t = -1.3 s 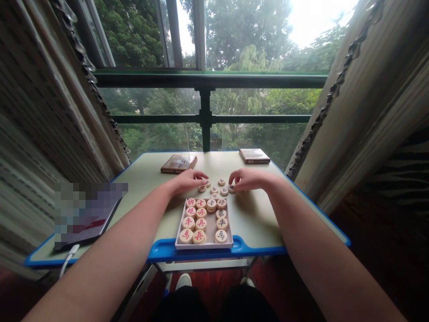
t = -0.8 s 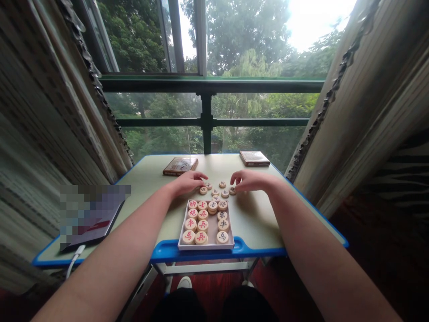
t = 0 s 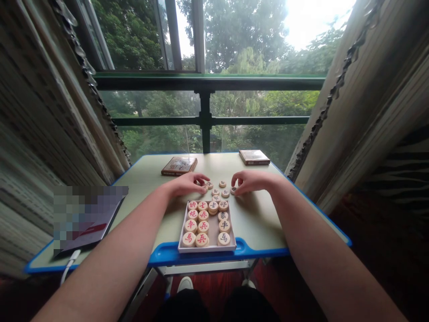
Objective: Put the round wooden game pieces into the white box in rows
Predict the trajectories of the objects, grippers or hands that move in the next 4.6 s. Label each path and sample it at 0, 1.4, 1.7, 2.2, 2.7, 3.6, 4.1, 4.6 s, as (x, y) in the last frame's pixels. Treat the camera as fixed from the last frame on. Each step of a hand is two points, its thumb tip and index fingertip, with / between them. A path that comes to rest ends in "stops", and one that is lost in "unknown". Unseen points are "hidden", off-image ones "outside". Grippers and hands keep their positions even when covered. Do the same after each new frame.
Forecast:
round wooden piece with black character: (233, 191) (223, 213) stops
round wooden piece with black character: (209, 185) (209, 185) (209, 185) (209, 185) (209, 187) (216, 182) (215, 183) (222, 184)
right hand: (236, 196)/(233, 188) (230, 217)/(221, 210) (230, 218)/(219, 211) (232, 188)/(226, 183) (215, 186)/(210, 186) (215, 186)/(214, 183) (215, 181)/(212, 179) (223, 181)/(218, 180)

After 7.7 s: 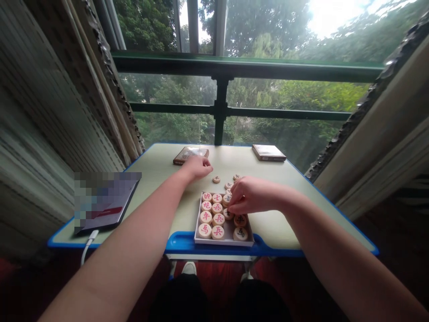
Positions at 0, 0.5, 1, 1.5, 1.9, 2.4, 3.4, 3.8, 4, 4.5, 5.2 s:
round wooden piece with black character: (216, 180) (218, 176) (226, 174) (230, 203) (229, 211) stops
round wooden piece with black character: (241, 189) (241, 189) (241, 189) hidden hidden hidden (238, 191) (229, 219) (231, 219) (229, 220) (229, 224)
left hand: (213, 169)/(212, 170) (223, 179)/(222, 173) (228, 179)/(228, 173) (224, 158)/(224, 163) (227, 167)/(226, 168) (228, 167)/(227, 169) (229, 189)/(229, 183) stops
right hand: (232, 208)/(246, 210) (233, 181)/(232, 185) (228, 178)/(225, 172) (236, 210)/(229, 200) (234, 217)/(228, 205) (232, 215)/(228, 210) (241, 197)/(240, 190) (235, 226)/(234, 215) (238, 224)/(239, 215) (234, 225)/(234, 215) (233, 228)/(231, 224)

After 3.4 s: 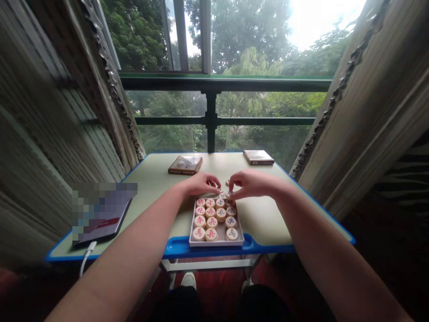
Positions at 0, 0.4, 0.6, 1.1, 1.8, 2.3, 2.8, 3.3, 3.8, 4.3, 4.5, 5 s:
round wooden piece with black character: (229, 194) (221, 221) (223, 220) (221, 222) (221, 225) (221, 226) (221, 227) (221, 227) (222, 225) (222, 225) (222, 225) hidden
round wooden piece with black character: (228, 183) (228, 183) (228, 183) (228, 183) (228, 183) (228, 183) (228, 183) (228, 183) (228, 183) (228, 183) (227, 183) (220, 224)
right hand: (231, 199)/(230, 193) (226, 226)/(226, 216) (229, 224)/(230, 216) (225, 225)/(225, 216) (223, 228)/(223, 224) (225, 226)/(228, 225) (226, 226)/(227, 227) (226, 227)/(228, 228) (223, 209)/(220, 212) (228, 182)/(227, 179) (226, 187)/(227, 184) (221, 228)/(221, 218)

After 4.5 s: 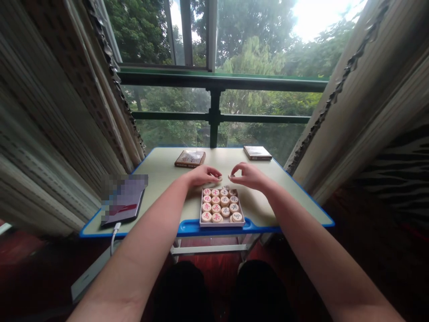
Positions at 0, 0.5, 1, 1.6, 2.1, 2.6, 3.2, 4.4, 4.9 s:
round wooden piece with black character: (231, 176) (226, 210) stops
round wooden piece with black character: (221, 179) (219, 182) (220, 182) (226, 185) (230, 199) (228, 218) stops
left hand: (222, 182)/(223, 177) (223, 184)/(223, 178) (222, 184)/(223, 179) (223, 189)/(228, 183) (230, 174)/(232, 175) (227, 172)/(229, 172) (226, 174)/(227, 174) (227, 177)/(225, 178) (227, 174)/(225, 177)
right hand: (230, 180)/(231, 177) (226, 213)/(226, 205) (225, 212)/(225, 206) (229, 192)/(227, 184) (232, 202)/(230, 198) (229, 220)/(229, 220) (232, 221)/(230, 225) stops

